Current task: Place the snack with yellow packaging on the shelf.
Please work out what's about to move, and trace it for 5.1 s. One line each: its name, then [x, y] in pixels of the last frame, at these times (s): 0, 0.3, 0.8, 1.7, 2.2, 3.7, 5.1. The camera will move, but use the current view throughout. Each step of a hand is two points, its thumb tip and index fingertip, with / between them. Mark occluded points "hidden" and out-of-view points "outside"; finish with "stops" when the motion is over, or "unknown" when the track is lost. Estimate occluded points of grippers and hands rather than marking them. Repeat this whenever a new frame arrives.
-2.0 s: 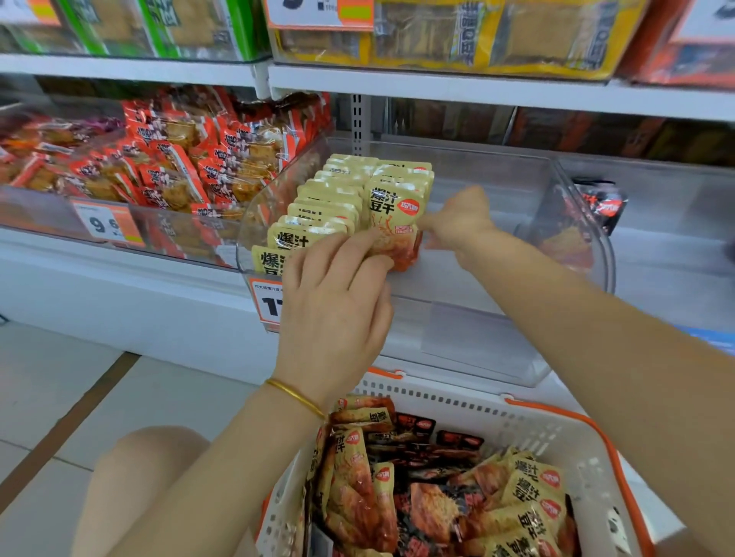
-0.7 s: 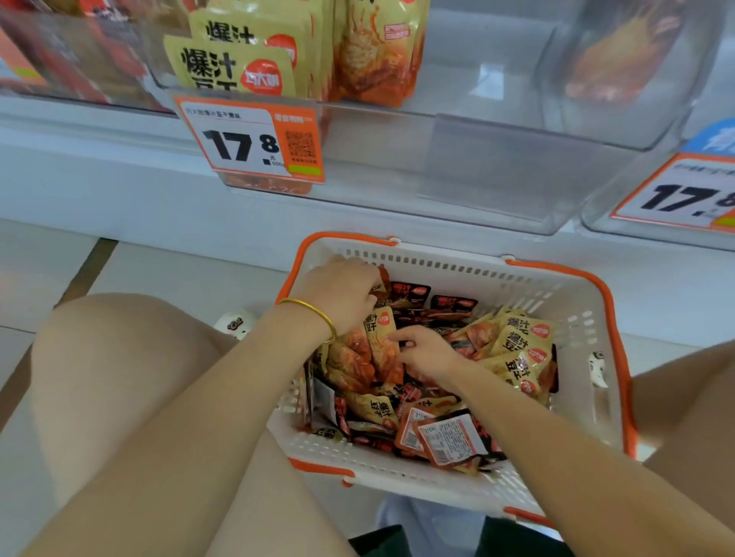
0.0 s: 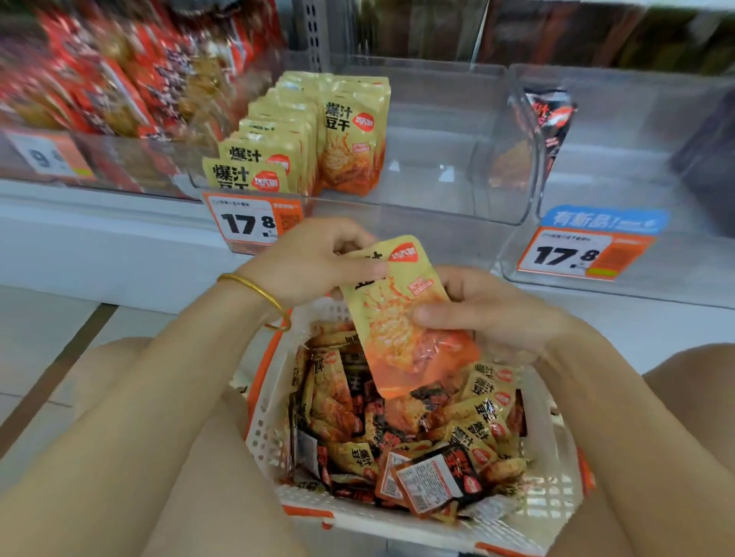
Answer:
yellow dried tofu snack packet: [404, 316] [394, 98] [359, 152] [345, 148] [344, 151] [344, 151] hidden
yellow dried tofu snack packet: [330, 381] [330, 381] [330, 381] [330, 381] hidden [383, 261] [340, 152]
left hand: [388, 265]/[387, 262] [301, 124]/[303, 122] [324, 153]/[311, 160] [327, 162]/[318, 160] [346, 321]/[355, 312] [374, 224]/[374, 242] [332, 259]/[345, 243]
right hand: [414, 319]/[390, 302] [382, 126]/[377, 100] [345, 165]/[362, 162] [349, 160]/[366, 157] [366, 363]/[361, 356] [397, 268]/[374, 249] [365, 208]/[382, 211]

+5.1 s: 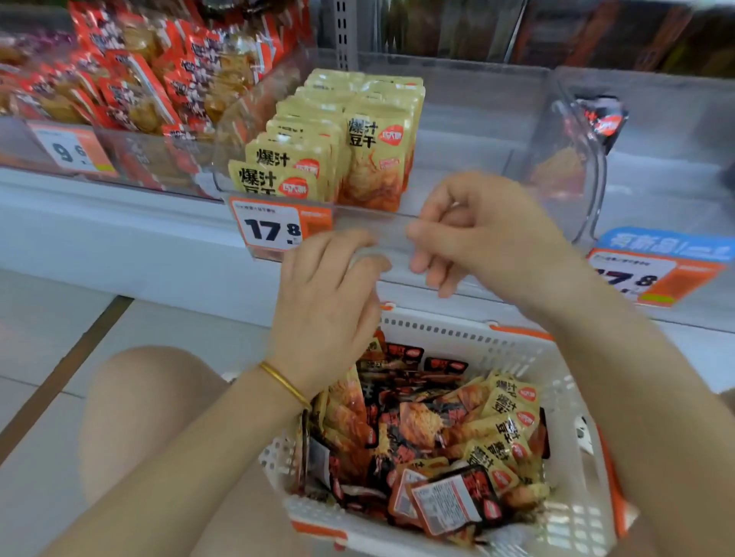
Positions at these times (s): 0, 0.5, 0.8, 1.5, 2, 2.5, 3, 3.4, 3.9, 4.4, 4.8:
yellow dried tofu snack packet: [347, 396] [347, 396] [355, 393] [425, 394] [436, 134] [377, 167] stops
yellow dried tofu snack packet: hidden hidden hidden [344, 402] [344, 402] [344, 402] [344, 402] [344, 402] [344, 402] [384, 381] [421, 386]
left hand: [365, 279]/[379, 262] [361, 363]/[362, 344] [351, 363]/[350, 346] [399, 355]/[383, 327] [332, 174]/[335, 161] [357, 186]/[336, 175] [360, 208]/[362, 188] [353, 349]/[354, 343] [340, 351]/[347, 327] [371, 351]/[349, 340] [408, 343]/[406, 334]
right hand: [405, 227]/[425, 233] [364, 437]/[356, 425] [387, 420]/[368, 406] [434, 372]/[415, 368] [434, 141]/[435, 136] [381, 181]/[391, 183] [411, 161]/[436, 152] [369, 391]/[366, 390] [366, 452]/[360, 461] [427, 384]/[407, 378] [428, 390]/[413, 370]

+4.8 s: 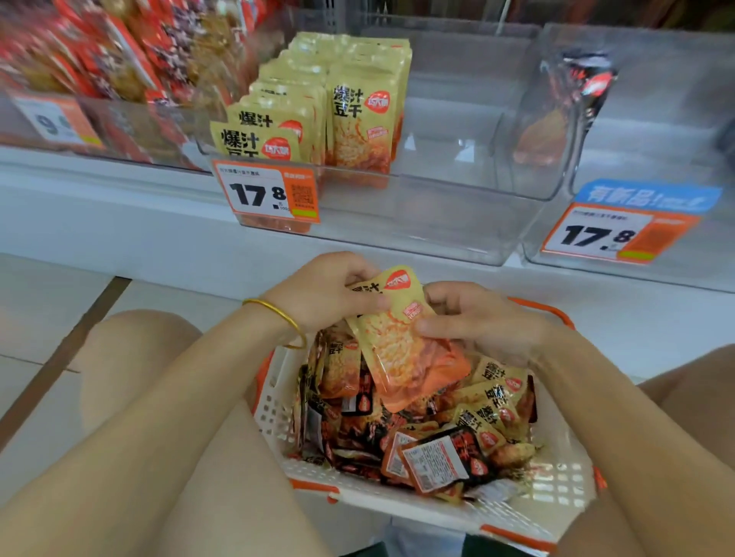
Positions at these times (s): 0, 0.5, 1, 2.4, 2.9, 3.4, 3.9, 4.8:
yellow dried tofu snack packet: [404, 339] [388, 92] [363, 134] [359, 138] [359, 138] [359, 138] [359, 138] hidden
yellow dried tofu snack packet: [341, 365] [341, 365] [341, 365] [341, 365] [329, 358] [332, 358] [371, 335] [368, 140]
left hand: [392, 299]/[390, 290] [322, 132]/[312, 117] [338, 146]/[323, 130] [309, 301]/[322, 290] [316, 304]/[327, 294] [317, 310]/[324, 303] [367, 312]/[365, 304] [333, 136]/[314, 112]
right hand: [408, 338]/[396, 325] [389, 98]/[394, 87] [360, 150]/[379, 155] [350, 389]/[347, 379] [346, 388]/[341, 380] [350, 380]/[343, 374] [418, 344]/[394, 339] [380, 148]/[391, 143]

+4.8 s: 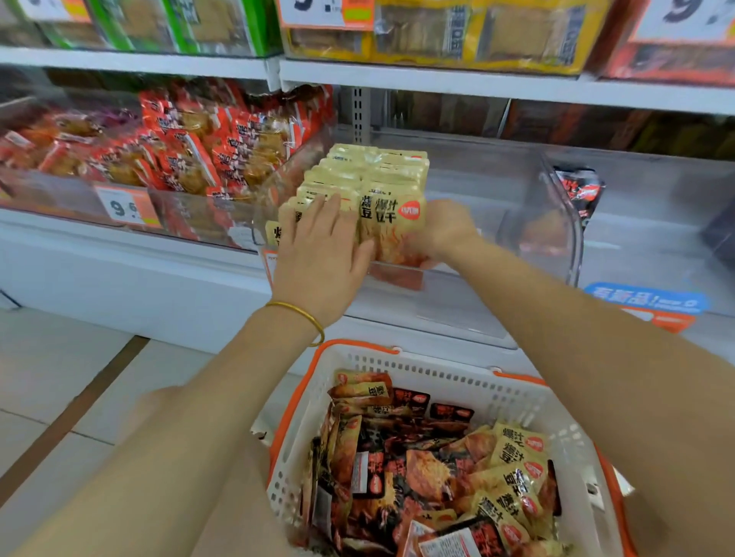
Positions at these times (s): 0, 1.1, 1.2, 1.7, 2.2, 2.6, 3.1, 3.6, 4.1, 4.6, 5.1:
yellow dried tofu snack packet: hidden hidden hidden [316, 496] [360, 495] [400, 440] [437, 281] [388, 240] stops
yellow dried tofu snack packet: hidden hidden hidden hidden hidden [340, 500] [340, 500] [340, 500] [340, 500] [340, 500] [347, 485]
left hand: [369, 237]/[351, 215] [363, 375]/[373, 374] [353, 378]/[366, 379] [332, 375]/[352, 371] [357, 394]/[358, 394] [407, 411]/[404, 399] [372, 232]/[380, 244] [366, 246]/[349, 239] [366, 244]/[357, 238] [356, 377]/[358, 377] [359, 388]/[360, 383]
right hand: [403, 240]/[412, 235] [414, 350]/[432, 341] [402, 392]/[408, 386] [322, 482]/[326, 488] [385, 477]/[389, 467] [425, 411]/[426, 407] [446, 267]/[438, 265] [392, 237]/[411, 244] [396, 229]/[425, 243] [370, 433]/[377, 447] [364, 475]/[356, 466]

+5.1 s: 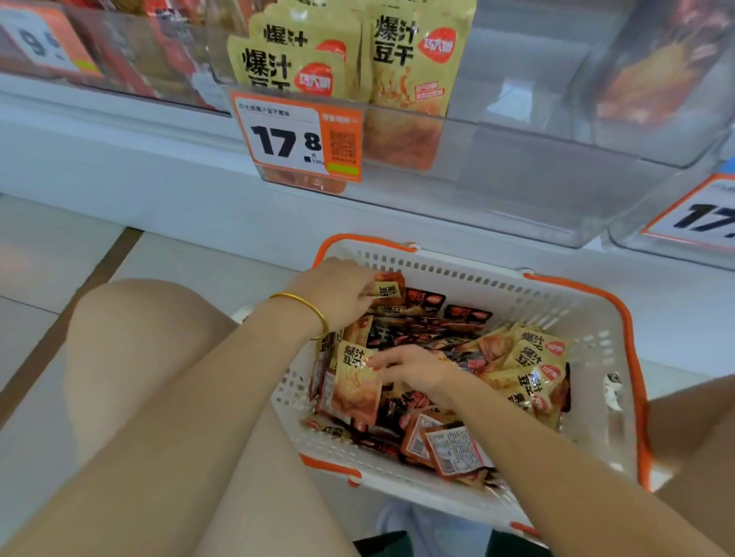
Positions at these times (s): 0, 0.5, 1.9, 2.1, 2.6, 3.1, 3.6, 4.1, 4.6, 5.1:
yellow dried tofu snack packet: [357, 382] [436, 330] [409, 97] [410, 90] stops
yellow dried tofu snack packet: hidden hidden hidden hidden hidden [347, 347] [396, 330] [427, 306] [426, 204] outside
left hand: [372, 290]/[372, 284] [424, 278]/[425, 277] [375, 95]/[365, 51] [391, 194]/[409, 161] [374, 279]/[371, 267] [339, 273]/[351, 260] [405, 299]/[400, 294] [450, 281]/[414, 251] [426, 203]/[448, 163] outside
right hand: [375, 374]/[366, 364] [464, 286]/[462, 274] [414, 69]/[468, 86] [437, 77]/[485, 98] [371, 386]/[366, 389] [344, 368]/[337, 351] [427, 304]/[418, 299] [453, 273]/[461, 259] [479, 192]/[492, 188] outside

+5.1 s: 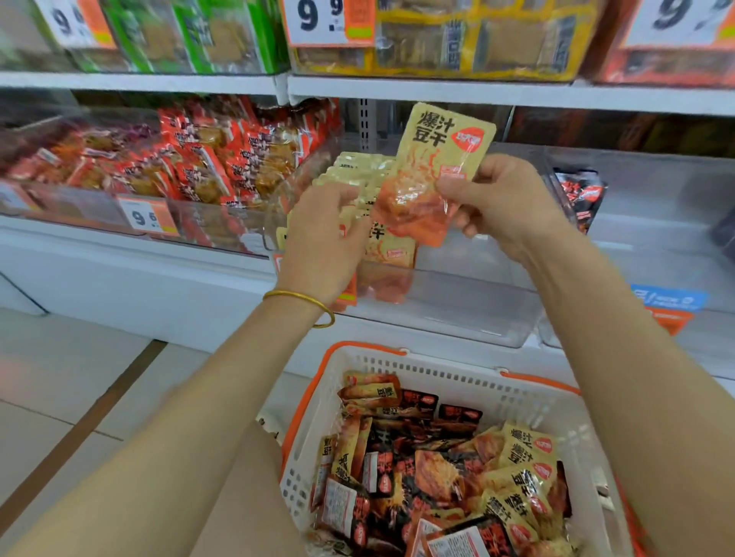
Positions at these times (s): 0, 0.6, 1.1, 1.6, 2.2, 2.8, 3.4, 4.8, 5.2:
yellow dried tofu snack packet: [432, 175] [381, 255] [380, 256] [380, 256] [380, 256] [380, 256] [380, 256] hidden hidden
yellow dried tofu snack packet: [370, 393] [370, 393] [370, 393] [370, 393] [389, 404] [411, 391] [423, 300] [377, 254] [377, 254]
left hand: [362, 212]/[353, 189] [376, 249]/[349, 222] [379, 328]/[390, 308] [356, 364]/[357, 358] [373, 413]/[379, 374] [405, 401]/[424, 385] [333, 274]/[334, 233] [398, 385]/[400, 376] [401, 385]/[396, 382]
right hand: [437, 185]/[441, 186] [370, 262]/[390, 259] [400, 295]/[428, 316] [395, 412]/[388, 401] [405, 402]/[400, 405] [435, 369]/[414, 407] [445, 290]/[427, 283] [439, 397]/[441, 402] [464, 472]/[463, 479]

